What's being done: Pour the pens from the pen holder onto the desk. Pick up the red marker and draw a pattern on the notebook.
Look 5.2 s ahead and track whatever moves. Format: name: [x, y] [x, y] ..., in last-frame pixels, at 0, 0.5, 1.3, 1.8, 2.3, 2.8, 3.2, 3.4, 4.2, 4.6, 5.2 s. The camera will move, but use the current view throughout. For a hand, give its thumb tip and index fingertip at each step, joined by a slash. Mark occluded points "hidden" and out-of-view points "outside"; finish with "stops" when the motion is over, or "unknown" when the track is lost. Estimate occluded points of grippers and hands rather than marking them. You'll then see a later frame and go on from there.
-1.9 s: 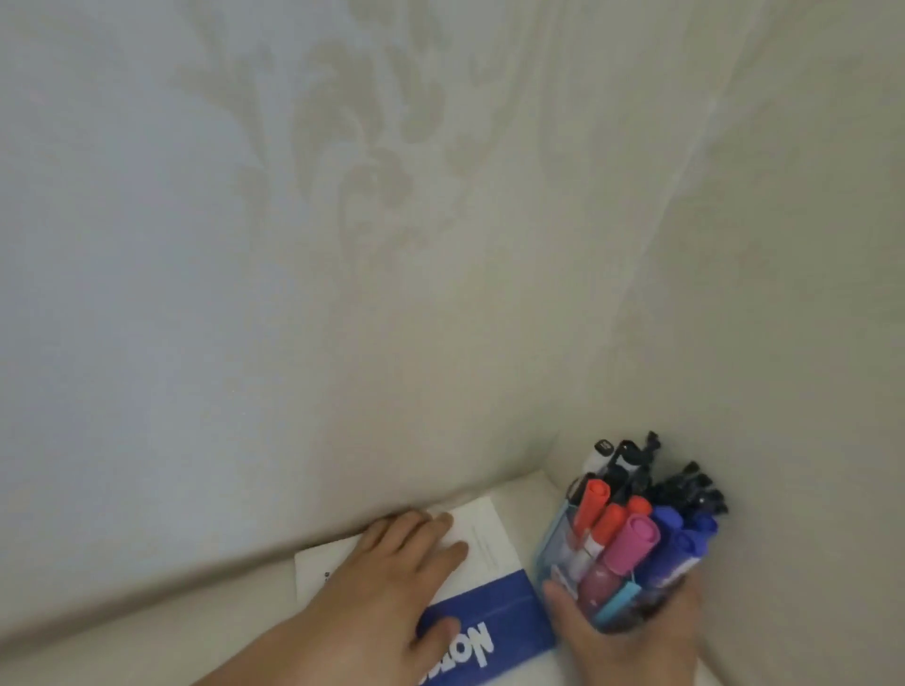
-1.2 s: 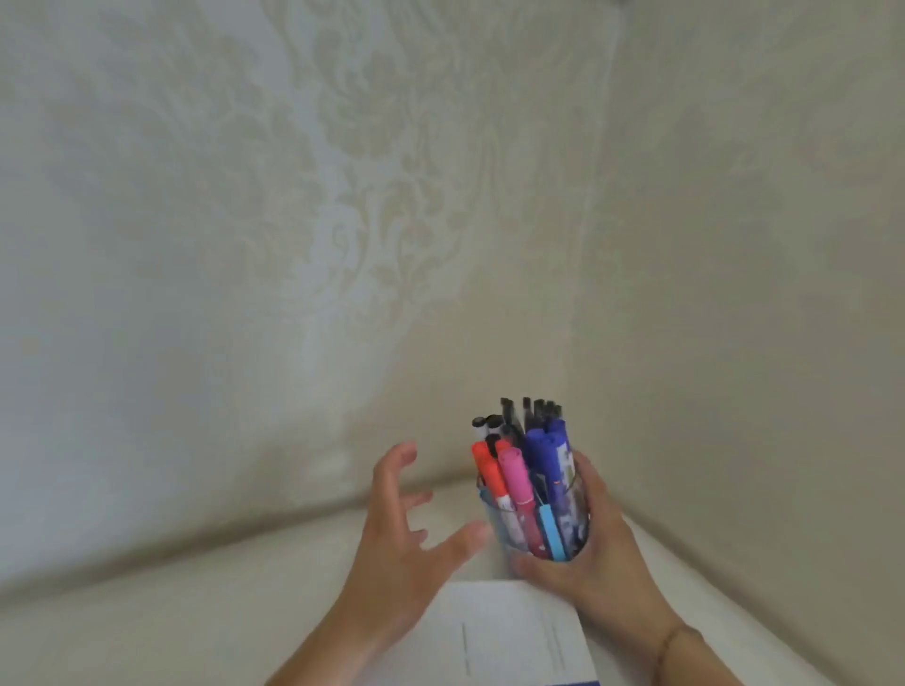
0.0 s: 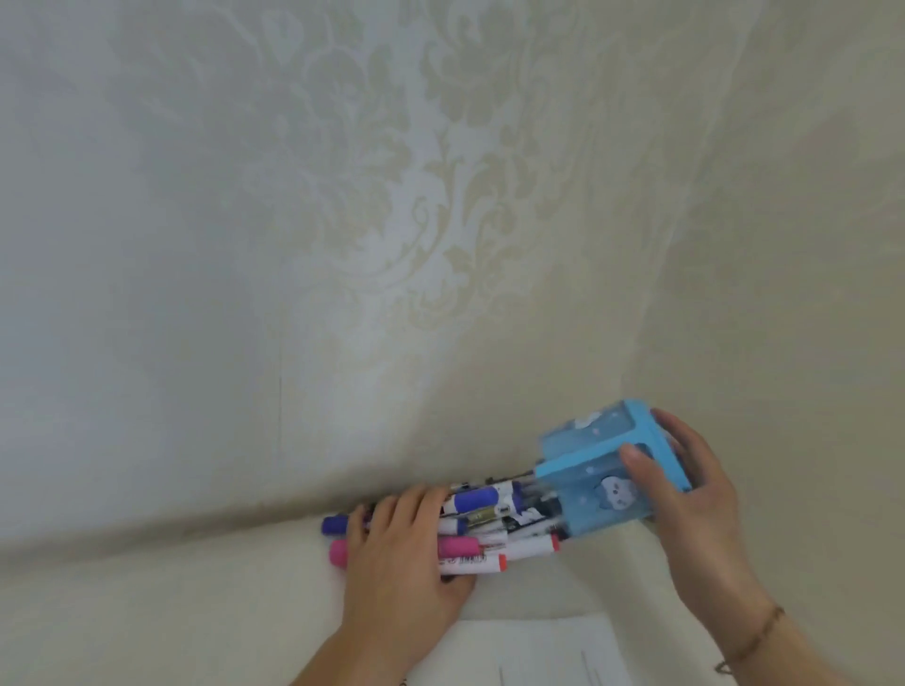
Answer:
blue and white notebook: [523, 658] [523, 658] outside outside outside outside outside outside outside outside outside
blue plastic pen holder: [611, 470] [723, 521] [669, 532] stops
bunch of assorted pens and markers: [460, 516] [482, 528] [464, 524] stops
slim white marker with red cap: hidden [522, 576] [403, 618] [403, 618] [403, 618] [600, 633] [636, 639] [683, 582] [634, 640] [596, 671] [571, 590]
red and white marker with green band: hidden [455, 567] [447, 611] [447, 611] [447, 611] [447, 611] [509, 617] [503, 643] stops
pink marker: [403, 549] [392, 565] [397, 592] stops
dark blue and white marker: [389, 525] [375, 537] [362, 552] stops
left hand: [487, 568]/[455, 492] [489, 589]/[488, 511] outside/[593, 652] outside outside outside [585, 653]/[578, 616] [599, 611]/[581, 589] [457, 536]/[496, 577] outside outside
right hand: [623, 450]/[643, 410] [775, 490]/[750, 489] [718, 625]/[717, 636] [637, 620]/[624, 574] outside [610, 660]/[624, 608] [613, 625]/[617, 609] [673, 587]/[689, 587] outside/[584, 667] outside/[561, 668] [565, 597]/[557, 638]

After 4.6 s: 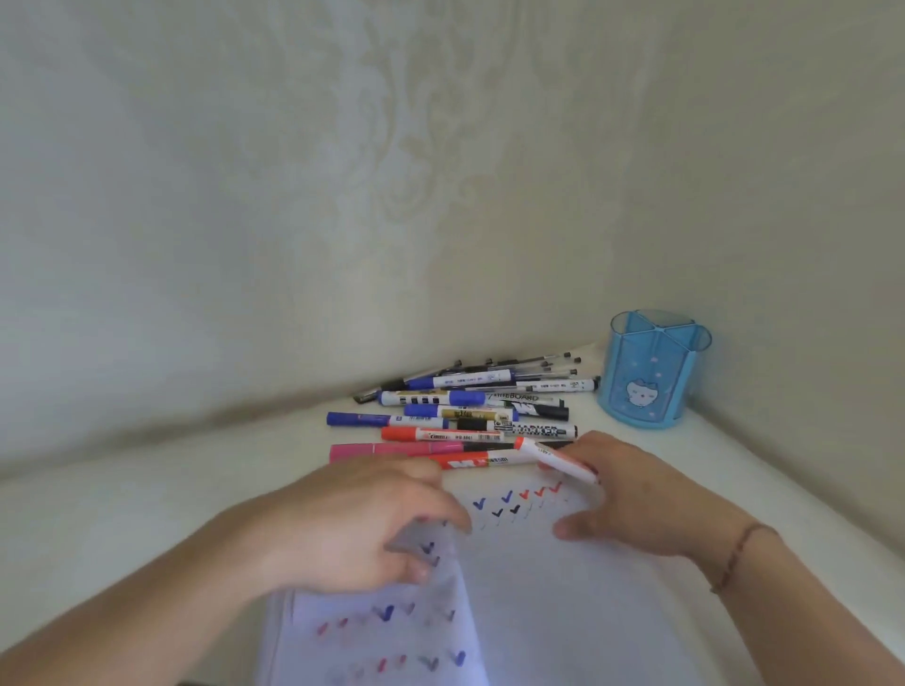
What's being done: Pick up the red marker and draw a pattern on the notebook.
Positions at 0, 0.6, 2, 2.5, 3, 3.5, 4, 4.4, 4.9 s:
blue and white notebook: [474, 594] [456, 555] stops
slim white marker with red cap: [563, 464] [517, 395] [500, 472] [502, 466] [489, 445] [476, 454] [561, 424] [710, 473] [653, 462]
left hand: [447, 571]/[477, 519] [539, 538]/[479, 528] [461, 448]/[464, 482] [462, 451]/[468, 474] [467, 461]/[484, 465] [455, 454]/[464, 488] [478, 473]/[472, 448] [459, 464]/[459, 448] [449, 425]/[456, 432]
right hand: [547, 524]/[541, 470] [531, 411]/[519, 435] [484, 489]/[523, 508] [482, 478]/[525, 502] [509, 466]/[512, 460] [483, 460]/[495, 482] [596, 429]/[612, 445] [701, 489]/[708, 467] [506, 445]/[510, 445]

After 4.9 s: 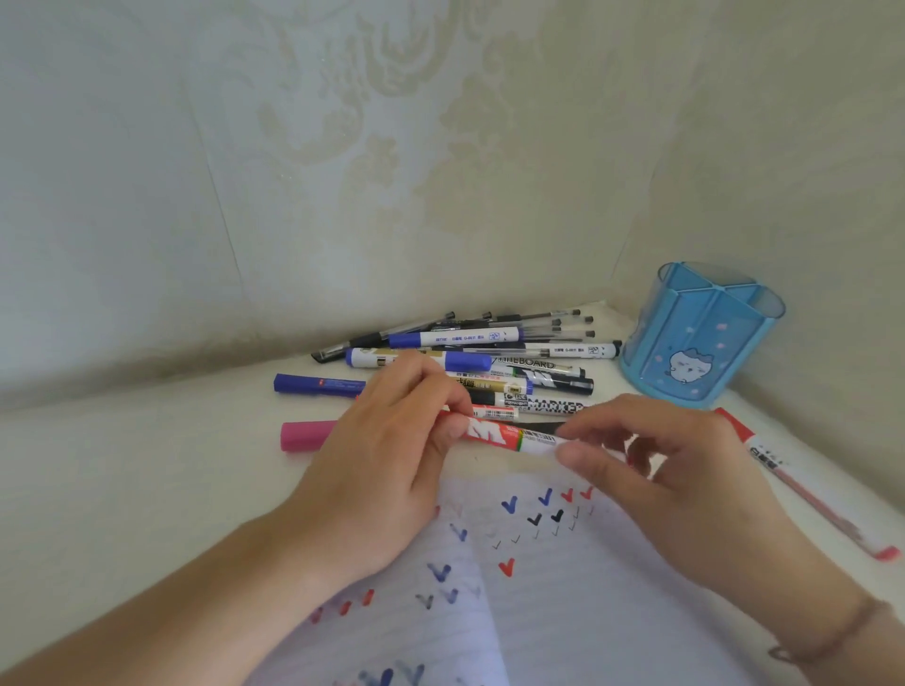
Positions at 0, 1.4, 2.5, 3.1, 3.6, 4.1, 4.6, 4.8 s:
red and white marker with green band: [520, 440] [644, 493] [682, 436] [626, 454] [621, 489] [630, 539] [807, 470] [816, 474]
left hand: [467, 409]/[469, 415] [446, 483]/[508, 471] [485, 457]/[513, 393] [516, 467]/[531, 465] [502, 454]/[508, 483] [522, 476]/[533, 452] [405, 414]/[409, 408] [406, 411]/[409, 404]
right hand: [565, 445]/[558, 440] [523, 502]/[575, 520] [665, 418]/[610, 423] [613, 452]/[581, 446] unknown

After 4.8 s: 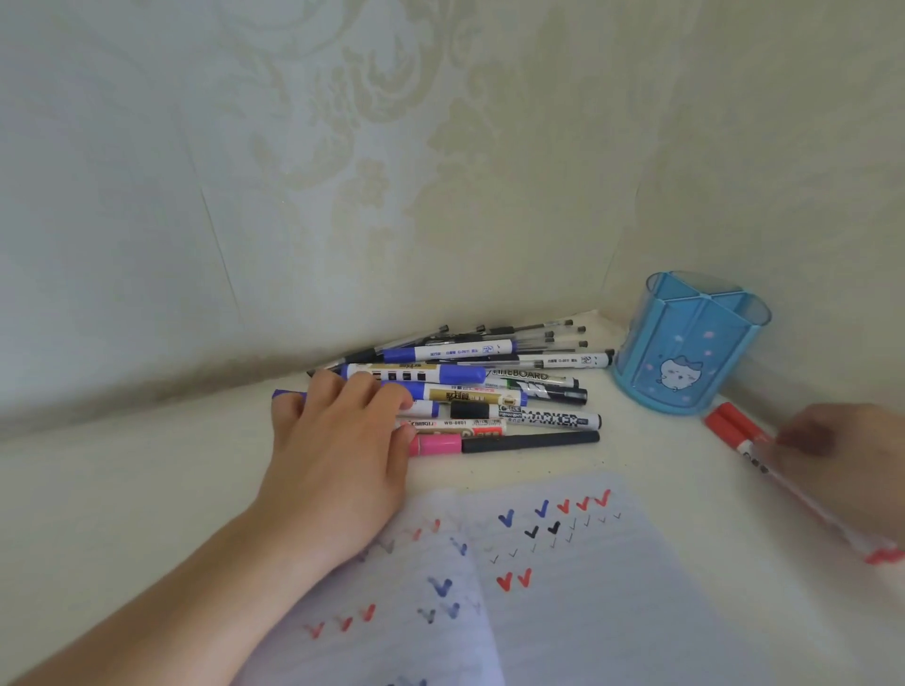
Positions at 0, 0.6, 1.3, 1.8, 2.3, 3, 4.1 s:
thick red and white whiteboard marker: [445, 427] [434, 426] [616, 565] [663, 482] [629, 500] [671, 469] [571, 499]
dark blue and white marker: [361, 405] [357, 409] [347, 450] stops
left hand: [400, 427]/[403, 419] [397, 431]/[412, 415] [545, 561]/[551, 542] [489, 510]/[497, 502] [445, 519]/[505, 515] [520, 526]/[502, 449] [530, 525]/[530, 475]
right hand: [750, 459]/[787, 463] [628, 420]/[642, 409] unknown

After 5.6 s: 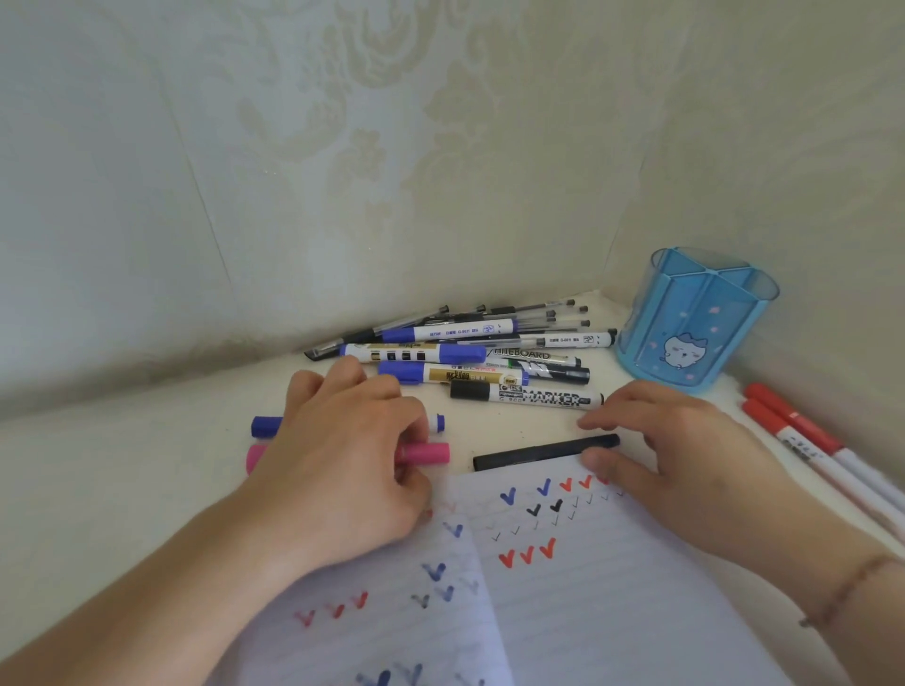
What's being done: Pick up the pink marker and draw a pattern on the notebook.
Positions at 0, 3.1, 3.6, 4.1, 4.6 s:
pink marker: [353, 455] [629, 576] [699, 437] [660, 470] [685, 493]
left hand: [415, 471]/[429, 455] [591, 672]/[561, 572] [470, 510]/[524, 466] [476, 508]/[541, 480] [474, 511]/[535, 480]
right hand: [581, 453]/[571, 427] [590, 565]/[639, 617] [617, 398]/[702, 462] [590, 455]/[644, 486] [590, 519]/[632, 525]

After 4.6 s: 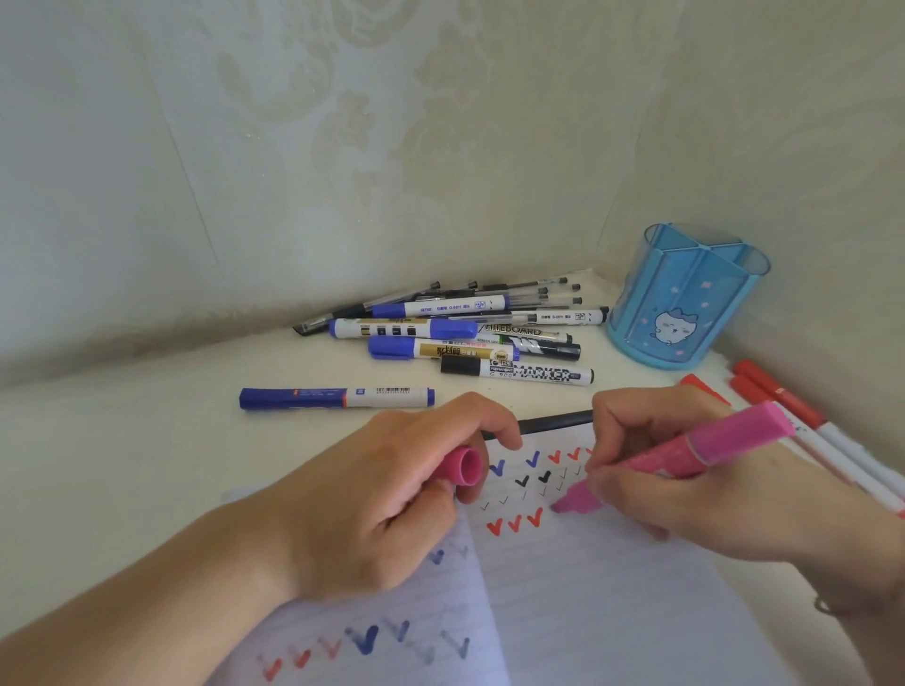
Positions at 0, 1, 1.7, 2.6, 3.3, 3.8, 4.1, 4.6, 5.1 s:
pink marker: [672, 458] [670, 463] [685, 411] [581, 460] [719, 410] [673, 430] [672, 438] [704, 448] [596, 401]
left hand: [461, 476]/[523, 447] [467, 479]/[529, 448] [505, 472]/[527, 387] [520, 492]/[568, 394] [553, 504]/[543, 336] [517, 470]/[557, 395] [519, 472]/[561, 402] [534, 508]/[539, 466] [566, 407]/[560, 398]
right hand: [578, 487]/[619, 492] [576, 491]/[622, 501] [624, 431]/[620, 407] [562, 418]/[544, 457] [825, 239]/[724, 385] [699, 338]/[703, 432] [694, 334]/[703, 433] [707, 332]/[717, 421] [679, 382]/[651, 404]

